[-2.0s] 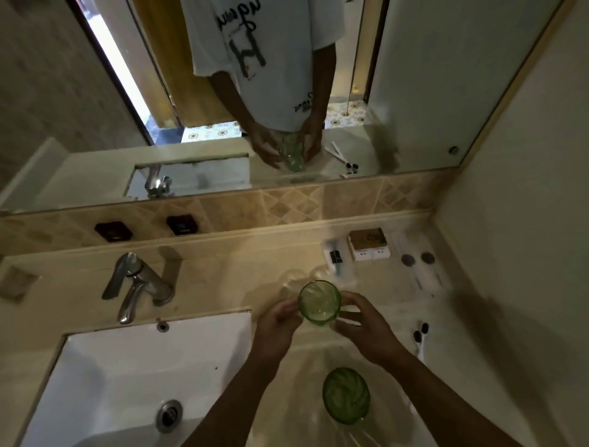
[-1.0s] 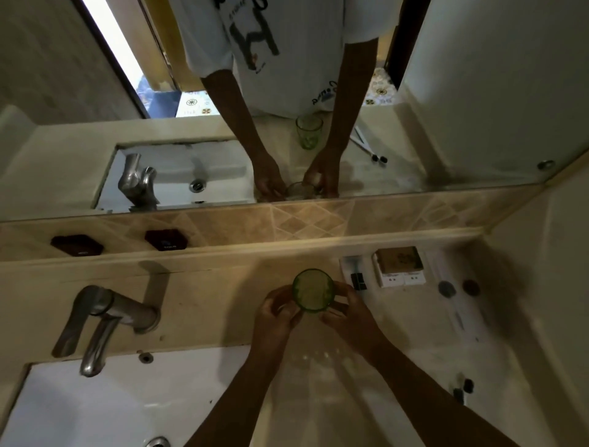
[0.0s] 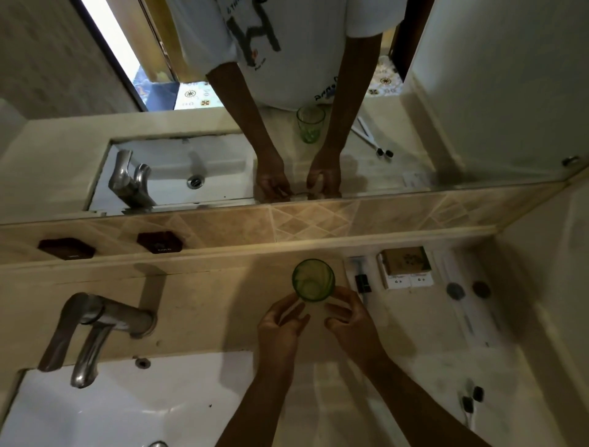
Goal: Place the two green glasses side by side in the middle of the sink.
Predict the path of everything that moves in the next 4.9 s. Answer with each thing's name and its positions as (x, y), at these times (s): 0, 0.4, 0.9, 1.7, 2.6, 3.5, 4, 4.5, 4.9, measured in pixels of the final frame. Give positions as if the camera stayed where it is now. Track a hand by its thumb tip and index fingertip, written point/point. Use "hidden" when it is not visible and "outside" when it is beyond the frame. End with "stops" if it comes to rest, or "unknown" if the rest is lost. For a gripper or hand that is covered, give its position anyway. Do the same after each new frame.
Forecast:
green glass: (313, 280) (312, 275) (313, 269) stops
green glass: outside outside outside outside outside (269, 420) (247, 325) (252, 296) (253, 294)
left hand: (305, 320)/(299, 296) (306, 315)/(298, 290) (302, 309)/(300, 286) (309, 352)/(312, 338) outside outside/(237, 441) (227, 355)/(225, 333) (230, 315)/(233, 298) (229, 322)/(230, 308)
right hand: (329, 322)/(331, 289) (327, 314)/(329, 282) (327, 305)/(328, 275) (344, 345)/(343, 321) outside outside/(281, 422) (258, 357)/(260, 325) (260, 323)/(266, 293) (259, 327)/(270, 295)

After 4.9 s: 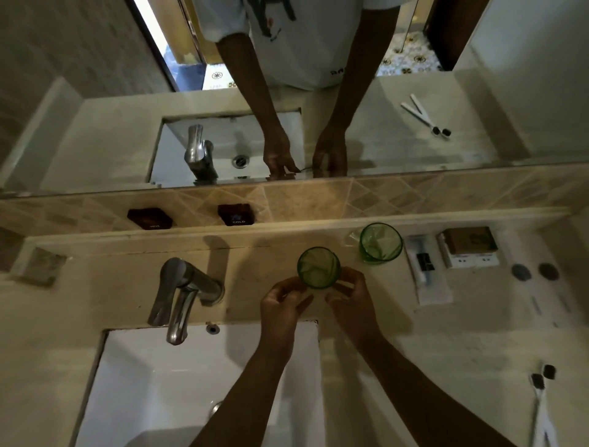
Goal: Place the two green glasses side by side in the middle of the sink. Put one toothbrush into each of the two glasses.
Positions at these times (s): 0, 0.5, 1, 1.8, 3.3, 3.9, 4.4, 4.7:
green glass: (318, 268) (317, 253) (318, 247) stops
white toothbrush with black bristles: (540, 410) (540, 410) (540, 410) (540, 410) (539, 411) (465, 279) (422, 227) (403, 232)
left hand: (300, 293)/(300, 280) (297, 284)/(301, 266) (299, 279)/(305, 260) (332, 324)/(337, 305) (383, 388)/(366, 353) (369, 337)/(348, 305) (374, 332)/(351, 301) (373, 331)/(350, 301)
right hand: (329, 299)/(338, 269) (330, 288)/(336, 256) (330, 284)/(335, 249) (358, 322)/(364, 300) (556, 413)/(557, 418) (469, 280)/(468, 289) (421, 228)/(420, 240) (399, 238)/(403, 242)

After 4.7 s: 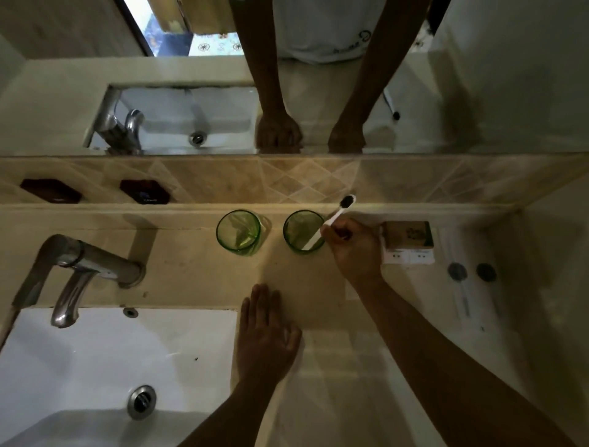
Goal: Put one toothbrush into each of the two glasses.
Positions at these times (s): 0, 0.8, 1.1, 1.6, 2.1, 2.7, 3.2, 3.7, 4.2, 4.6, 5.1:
white toothbrush with black bristles: (455, 446) (455, 446) (455, 446) (455, 446) (455, 446) (432, 435) (308, 353) (271, 256) (271, 233) (258, 230) (255, 232)
left hand: (293, 325)/(273, 292) (294, 326)/(273, 293) (293, 326)/(274, 293) (293, 326)/(273, 292) (293, 325)/(272, 292) (296, 330)/(274, 294) (246, 336)/(238, 319) (229, 287)/(205, 246) (229, 290)/(203, 247) (229, 293)/(210, 253) (226, 294)/(205, 248)
right hand: (323, 228)/(328, 233) (321, 217)/(323, 215) (322, 217)/(323, 216) (326, 218)/(326, 217) (395, 362)/(394, 352) (425, 440)/(433, 424) (311, 341)/(313, 354) (276, 254)/(278, 254) (273, 231)/(274, 239) (262, 225)/(260, 237) (254, 229)/(255, 237)

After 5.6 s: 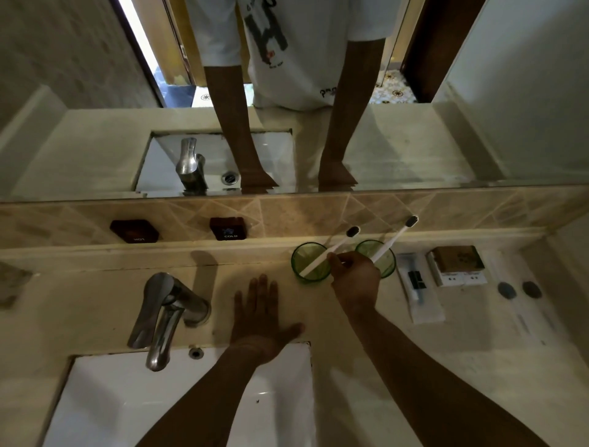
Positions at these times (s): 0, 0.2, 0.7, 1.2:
right hand: (330, 250)/(333, 259) (327, 246)/(333, 258) (325, 245)/(332, 257) (358, 290)/(358, 293)

